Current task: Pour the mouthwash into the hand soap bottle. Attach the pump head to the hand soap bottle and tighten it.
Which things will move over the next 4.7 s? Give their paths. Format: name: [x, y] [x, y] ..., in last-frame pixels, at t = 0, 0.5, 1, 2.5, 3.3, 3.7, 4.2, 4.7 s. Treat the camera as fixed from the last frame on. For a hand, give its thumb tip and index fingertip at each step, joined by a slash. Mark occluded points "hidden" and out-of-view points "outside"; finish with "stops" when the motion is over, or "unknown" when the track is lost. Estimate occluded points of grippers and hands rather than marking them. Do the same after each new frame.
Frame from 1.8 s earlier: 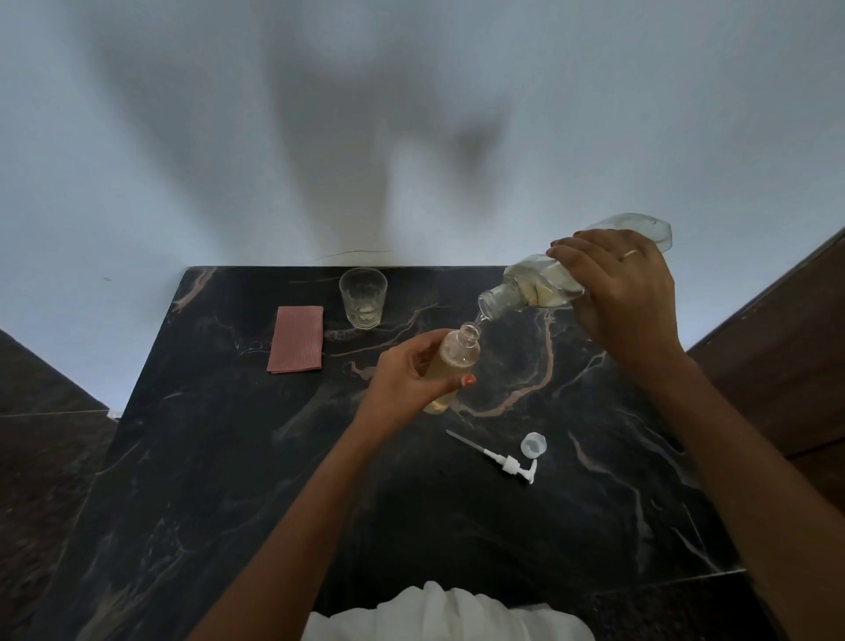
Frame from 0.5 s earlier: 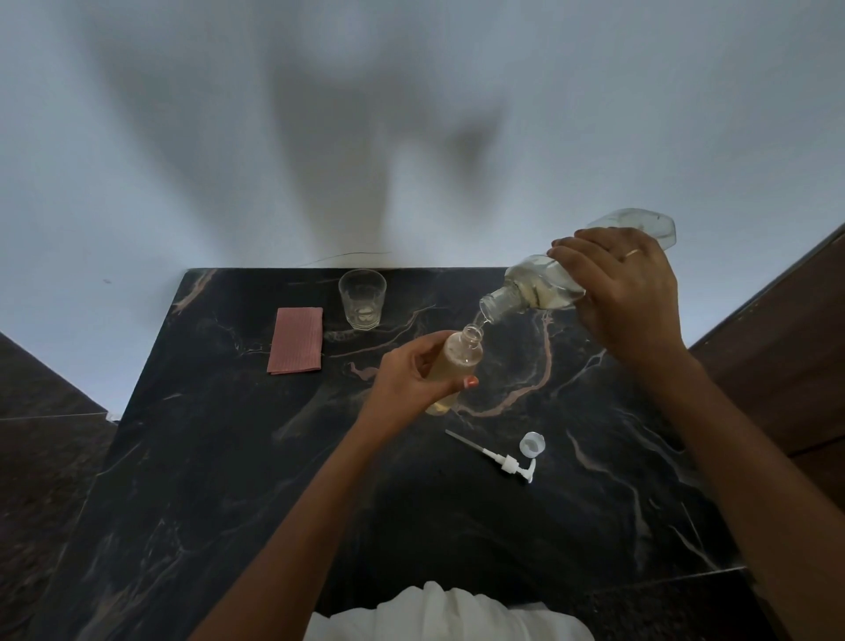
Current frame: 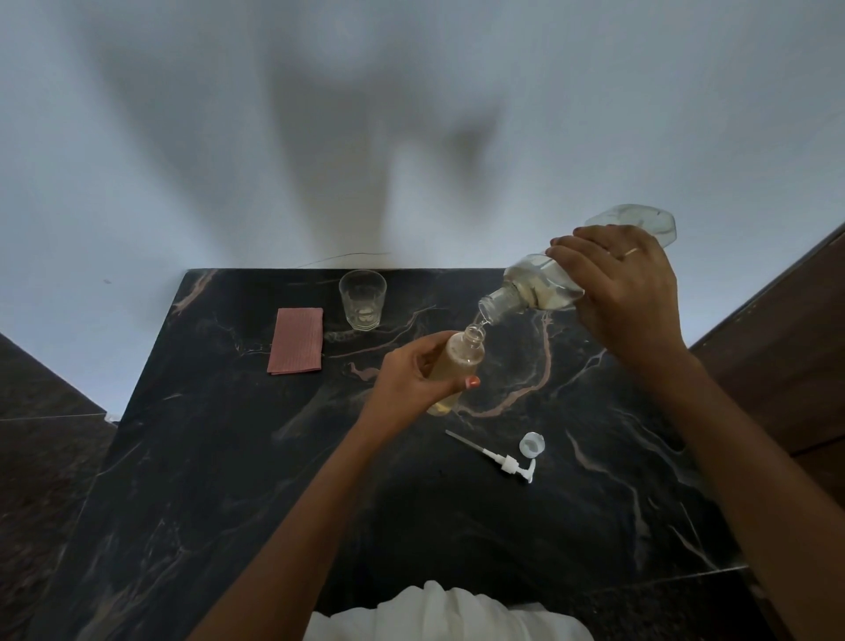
clear Listerine mouthwash bottle: [578, 263] [571, 261] [550, 290] [515, 338] [516, 358] stops
small clear hand soap bottle: [454, 371] [453, 369] [452, 370] [441, 357] [430, 387] [425, 393] [425, 396] [438, 399]
white pump head with tube: [508, 464] [508, 464] [508, 464] [508, 464] [506, 468] [544, 422] [527, 375] [457, 374]
left hand: [475, 384]/[466, 331] [475, 381]/[465, 330] [472, 380]/[464, 328] [460, 374]/[451, 331] [447, 407]/[440, 362] [444, 413]/[435, 368] [444, 415]/[434, 372] [462, 418]/[457, 370]
right hand: [565, 270]/[565, 243] [561, 268]/[560, 244] [539, 303]/[546, 277] [490, 396]/[524, 370] [508, 474]/[500, 458] [537, 434]/[536, 413] [523, 390]/[516, 361] [446, 371]/[449, 353]

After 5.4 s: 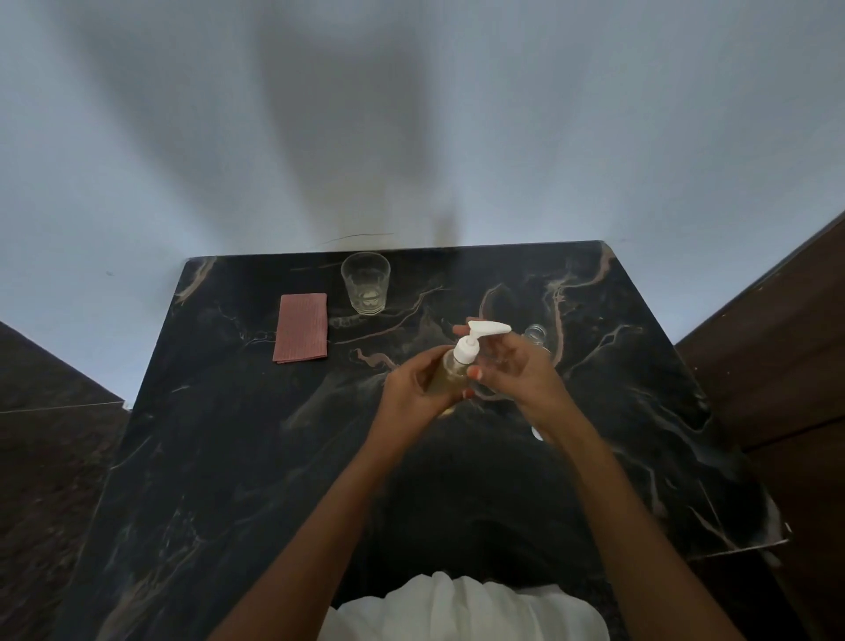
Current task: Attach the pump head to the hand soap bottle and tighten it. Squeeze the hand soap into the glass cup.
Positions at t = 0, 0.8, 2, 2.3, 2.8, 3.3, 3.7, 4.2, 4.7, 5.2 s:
small clear hand soap bottle: [449, 377] [446, 381] [447, 390] [451, 385] [454, 384] [454, 389] stops
white pump head with tube: [470, 345] [462, 348] [464, 359] [465, 354] [461, 360] [462, 367] stops
translucent white mouthwash cap: [537, 434] [537, 434] [537, 434] [537, 434] [537, 434] [537, 434] [537, 434] [542, 433] [545, 428] [577, 359]
left hand: [473, 394]/[463, 347] [469, 395]/[461, 351] [464, 405]/[456, 356] [463, 399]/[461, 352] [465, 391]/[455, 357] [464, 395]/[457, 362] [464, 399]/[456, 360] [444, 416]/[431, 381] [453, 323]/[453, 309] [512, 344]/[513, 309]
right hand: [467, 377]/[466, 326] [452, 365]/[458, 335] [452, 373]/[446, 345] [456, 366]/[456, 344] [456, 369]/[456, 349] [457, 377]/[456, 360] [459, 384]/[460, 356] [520, 428]/[516, 412] [538, 438]/[546, 420] [559, 365]/[581, 338]

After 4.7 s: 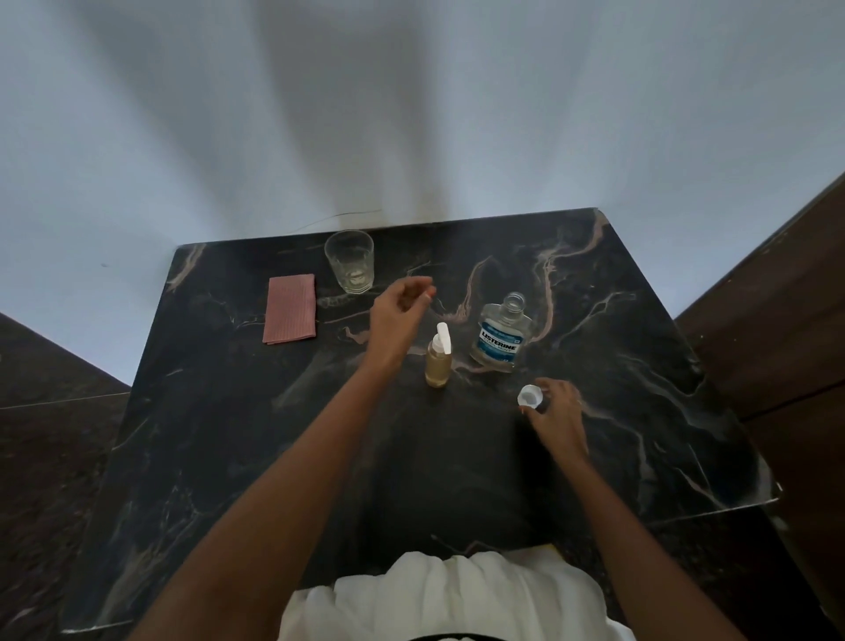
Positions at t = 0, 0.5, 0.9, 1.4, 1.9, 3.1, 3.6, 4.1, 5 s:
translucent white mouthwash cap: [531, 397] [556, 324] [529, 302] [513, 307] stops
left hand: [429, 294]/[429, 280] [491, 313]/[493, 278] [491, 324]/[494, 305] [489, 332]/[489, 313] [490, 335]/[490, 315] [490, 328]/[490, 305] [399, 294]/[397, 278] [332, 284]/[322, 265] [351, 274]/[331, 247]
right hand: [525, 407]/[533, 389] [539, 331]/[560, 303] [517, 317]/[518, 289] [503, 320]/[503, 292] [516, 318]/[502, 291] [504, 319]/[499, 279] [397, 300]/[392, 285] [353, 295]/[372, 273] [347, 281]/[373, 249]

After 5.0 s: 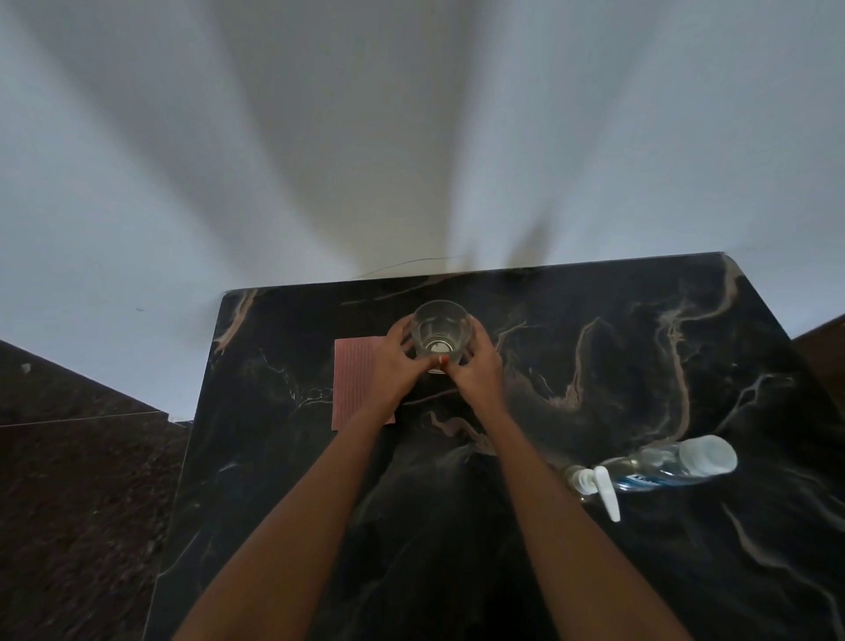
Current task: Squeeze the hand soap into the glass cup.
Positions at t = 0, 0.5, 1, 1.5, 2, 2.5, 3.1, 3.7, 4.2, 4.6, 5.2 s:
small clear hand soap bottle: [570, 481] [570, 481] [570, 481] [570, 481] [570, 481] [565, 508] [558, 538] [545, 555] [557, 560] [560, 564] [562, 565]
white pump head with tube: [595, 485] [595, 485] [595, 485] [595, 485] [595, 485] [582, 497] [566, 521] [538, 528] [537, 522] [533, 530] [536, 529]
clear glass cup: [441, 336] [456, 419] [478, 498] [476, 512] [475, 513] [476, 517] [477, 513] [477, 515] [475, 512] stops
left hand: [448, 358]/[418, 316] [465, 447]/[437, 396] [488, 538]/[453, 471] [493, 558]/[452, 486] [496, 553]/[447, 470] [498, 551]/[454, 476] [496, 549]/[452, 477] [498, 550]/[454, 478] [497, 549]/[454, 476] [495, 548]/[450, 473] [495, 548]/[449, 471]
right hand: [436, 358]/[466, 316] [448, 444]/[469, 393] [470, 529]/[489, 475] [488, 558]/[503, 491] [574, 521]/[594, 450] [554, 523]/[577, 449] [522, 539]/[551, 469] [509, 544]/[517, 491] [514, 544]/[513, 476] stops

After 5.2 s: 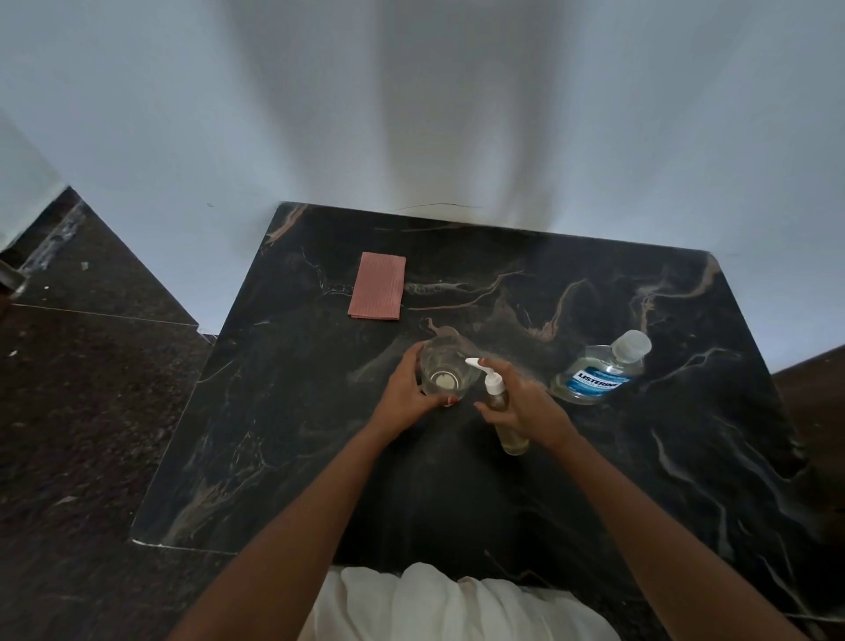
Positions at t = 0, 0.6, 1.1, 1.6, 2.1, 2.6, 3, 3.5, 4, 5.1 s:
small clear hand soap bottle: [507, 422] [506, 423] [507, 421] [508, 424] [502, 417] [511, 392] [512, 381] [518, 381] stops
white pump head with tube: [491, 377] [489, 378] [493, 379] [492, 380] [503, 384] [519, 364] [531, 354] [537, 359] stops
right hand: [477, 403]/[481, 354] [475, 405]/[479, 354] [477, 403]/[484, 360] [476, 406]/[480, 362] [481, 416]/[483, 373] [507, 390]/[509, 365] [522, 375]/[514, 355] [527, 376]/[511, 354] [543, 381]/[544, 333] [437, 394]/[462, 354]

